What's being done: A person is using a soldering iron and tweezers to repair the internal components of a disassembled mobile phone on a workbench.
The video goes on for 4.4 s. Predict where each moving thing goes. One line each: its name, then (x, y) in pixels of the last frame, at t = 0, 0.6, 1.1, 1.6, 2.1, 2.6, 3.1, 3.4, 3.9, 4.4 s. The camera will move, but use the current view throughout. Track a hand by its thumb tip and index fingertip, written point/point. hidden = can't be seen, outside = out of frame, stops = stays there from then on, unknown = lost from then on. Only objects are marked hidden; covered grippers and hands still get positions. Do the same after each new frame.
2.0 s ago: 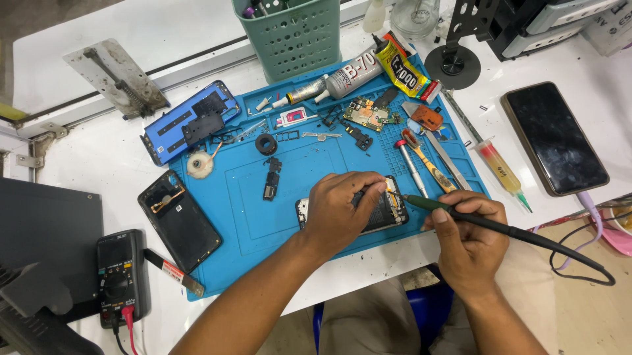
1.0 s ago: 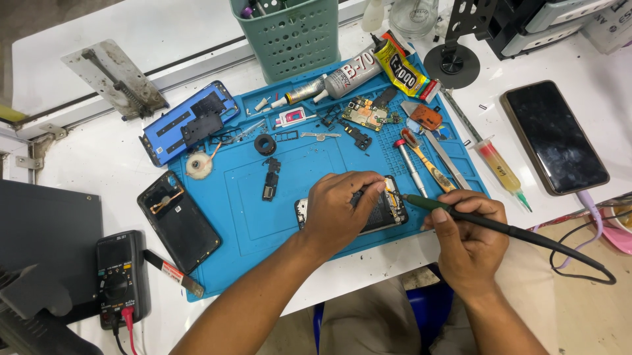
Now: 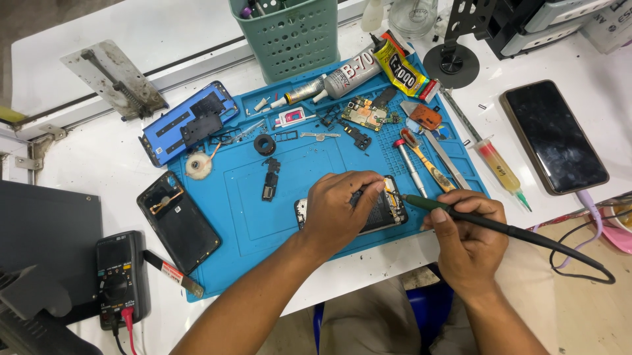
left hand: (382, 187)/(382, 179) (381, 186)/(382, 179) (373, 169)/(379, 165) stops
right hand: (440, 212)/(462, 210) (441, 211)/(464, 209) (442, 197)/(459, 197) (439, 200)/(455, 200) stops

